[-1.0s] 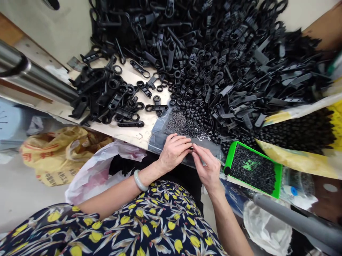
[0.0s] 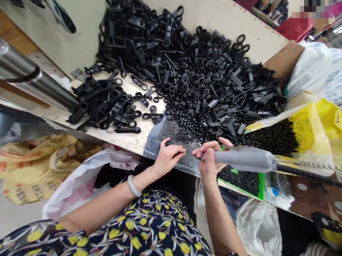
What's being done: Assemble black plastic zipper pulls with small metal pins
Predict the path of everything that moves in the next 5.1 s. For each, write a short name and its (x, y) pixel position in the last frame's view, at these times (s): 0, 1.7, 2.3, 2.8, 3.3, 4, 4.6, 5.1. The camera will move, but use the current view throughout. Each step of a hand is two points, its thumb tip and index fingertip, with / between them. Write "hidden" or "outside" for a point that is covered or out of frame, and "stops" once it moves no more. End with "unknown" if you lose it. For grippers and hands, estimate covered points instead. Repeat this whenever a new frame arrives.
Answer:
gray electric screwdriver: (242, 159) hidden (294, 212) (291, 208) stops
black plastic zipper pull: hidden hidden (170, 165) (110, 167) hidden hidden hidden hidden
left hand: (185, 153)/(186, 153) (184, 153)/(182, 156) (167, 165)/(170, 163) (113, 172)/(114, 171) (139, 165)/(145, 163) (185, 145)/(190, 141) (187, 141)/(190, 141) (185, 145)/(189, 144)

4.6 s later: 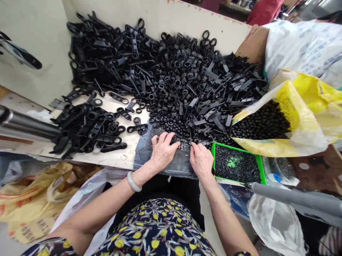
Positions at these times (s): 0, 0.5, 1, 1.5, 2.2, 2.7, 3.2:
left hand: (175, 146)/(179, 144) (174, 150)/(178, 148) (175, 150)/(182, 147) (187, 138)/(190, 137) (184, 140)/(184, 141) (182, 151)/(187, 151) (181, 158)/(189, 152)
right hand: (193, 148)/(191, 144) (193, 152)/(192, 148) (191, 148)/(188, 144) (199, 146)/(196, 141) (198, 143)/(195, 139) (194, 159)/(191, 159) (203, 151)/(201, 149)

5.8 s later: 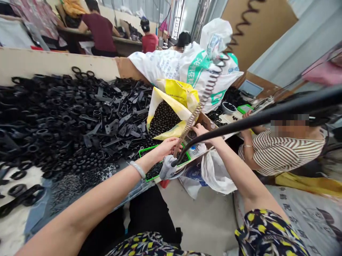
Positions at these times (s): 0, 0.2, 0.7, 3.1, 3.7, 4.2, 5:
clear round container of small metal parts: (191, 135) (192, 134) (184, 143) (160, 151) (147, 152) (122, 158) outside
handful of silver metal pins: hidden hidden hidden hidden hidden (196, 136) (139, 150)
left hand: (182, 140)/(182, 142) (182, 135)/(184, 139) (181, 138)/(186, 136) (156, 147)/(157, 146) (140, 147)/(150, 148) (108, 153)/(122, 149) outside
right hand: (191, 141)/(190, 130) (194, 141)/(191, 129) (185, 147)/(182, 128) (185, 140)/(184, 135) (187, 138)/(185, 137) (194, 129)/(196, 131) (132, 145)/(138, 145)

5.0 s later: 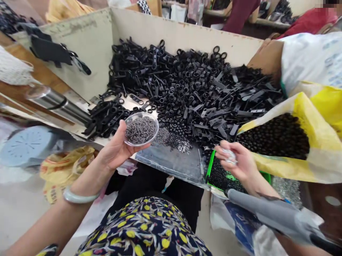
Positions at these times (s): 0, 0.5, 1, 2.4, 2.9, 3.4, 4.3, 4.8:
clear round container of small metal parts: (141, 130) (133, 133) (134, 134) (162, 141) (155, 138) (150, 138) (148, 137) (148, 137)
handful of silver metal pins: (229, 156) hidden hidden (187, 149) stops
left hand: (125, 120)/(140, 122) (119, 124)/(134, 124) (119, 122)/(135, 126) (160, 131)/(169, 134) (145, 127)/(157, 129) (143, 129)/(155, 130) (144, 126)/(156, 127) (139, 128)/(152, 130)
right hand: (227, 146)/(231, 150) (183, 142)/(184, 146) unknown

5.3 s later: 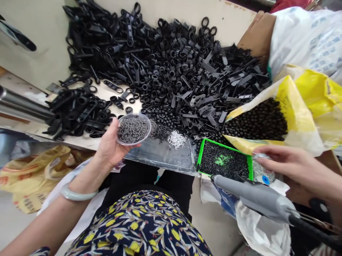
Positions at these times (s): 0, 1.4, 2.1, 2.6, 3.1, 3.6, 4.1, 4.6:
clear round container of small metal parts: (134, 129) (210, 129) (279, 172) (279, 172) (279, 172) (279, 172) hidden hidden
left hand: (116, 120)/(133, 121) (215, 113)/(226, 124) (181, 129)/(180, 130) (168, 149)/(168, 148) (169, 146)/(170, 146) (157, 147)/(156, 148) (162, 140)/(161, 143) (100, 136)/(105, 129)
right hand: (246, 158)/(241, 153) (236, 134)/(229, 129) unknown

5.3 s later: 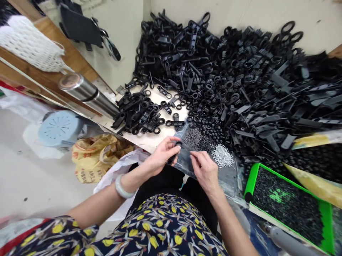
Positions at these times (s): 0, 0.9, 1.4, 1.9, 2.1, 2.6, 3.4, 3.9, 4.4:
black plastic zipper pull: (175, 151) (180, 157) (184, 162) (182, 162) (175, 162) (166, 154) (188, 158) (185, 154) (184, 157)
left hand: (180, 147)/(179, 141) (186, 161)/(184, 146) (189, 167)/(189, 154) (186, 167)/(186, 155) (181, 165)/(181, 159) (174, 158)/(171, 156) (185, 159)/(189, 158) (199, 159)/(198, 155) (196, 161)/(195, 153)
right hand: (194, 157)/(190, 153) (192, 158)/(191, 155) (189, 163)/(185, 155) (204, 164)/(204, 154) (208, 167)/(205, 162) (196, 162)/(193, 160) (207, 154)/(205, 155) (202, 161)/(200, 162) (198, 163)/(197, 164)

